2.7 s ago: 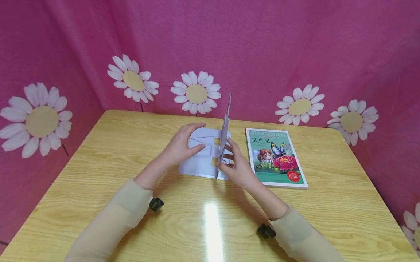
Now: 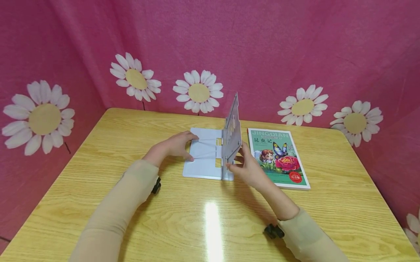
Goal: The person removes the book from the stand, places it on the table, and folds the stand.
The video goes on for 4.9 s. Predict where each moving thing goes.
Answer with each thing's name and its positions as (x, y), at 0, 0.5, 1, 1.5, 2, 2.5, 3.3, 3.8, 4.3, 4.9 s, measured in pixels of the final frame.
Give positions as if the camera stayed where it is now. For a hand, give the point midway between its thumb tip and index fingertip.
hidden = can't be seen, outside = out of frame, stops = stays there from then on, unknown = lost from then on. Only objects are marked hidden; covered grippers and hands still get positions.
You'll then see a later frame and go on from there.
folding book stand with unicorn print: (218, 149) (218, 149) (218, 149) (217, 149) (215, 150) (211, 149) (209, 145) (207, 144) (208, 143) (204, 143)
left hand: (200, 148) (201, 149) (201, 149) (200, 148) (192, 141) (194, 125) (210, 117) (208, 118) (199, 121) (188, 127)
right hand: (232, 150) (232, 150) (232, 150) (232, 150) (228, 149) (221, 149) (215, 151) (214, 151) (227, 148) (231, 147)

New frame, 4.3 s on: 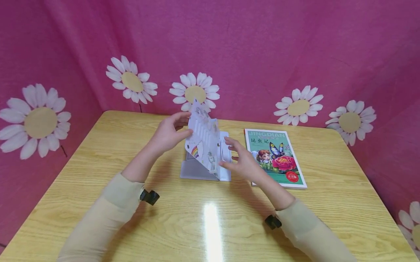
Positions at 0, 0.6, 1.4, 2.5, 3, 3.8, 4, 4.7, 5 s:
folding book stand with unicorn print: (205, 144) (201, 145) (198, 149) (196, 152) stops
left hand: (195, 123) (184, 129) (176, 136) (172, 147) (173, 149) (172, 150) (172, 150) (172, 150) (173, 147)

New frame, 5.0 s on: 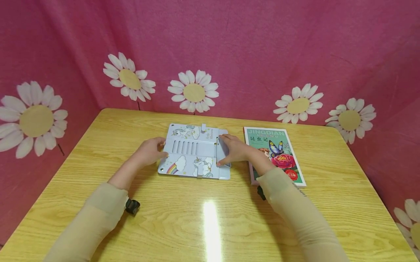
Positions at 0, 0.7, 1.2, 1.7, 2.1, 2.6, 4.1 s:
left hand: (171, 145) (197, 158) (207, 167) (207, 171) (207, 168) (207, 142) (209, 127)

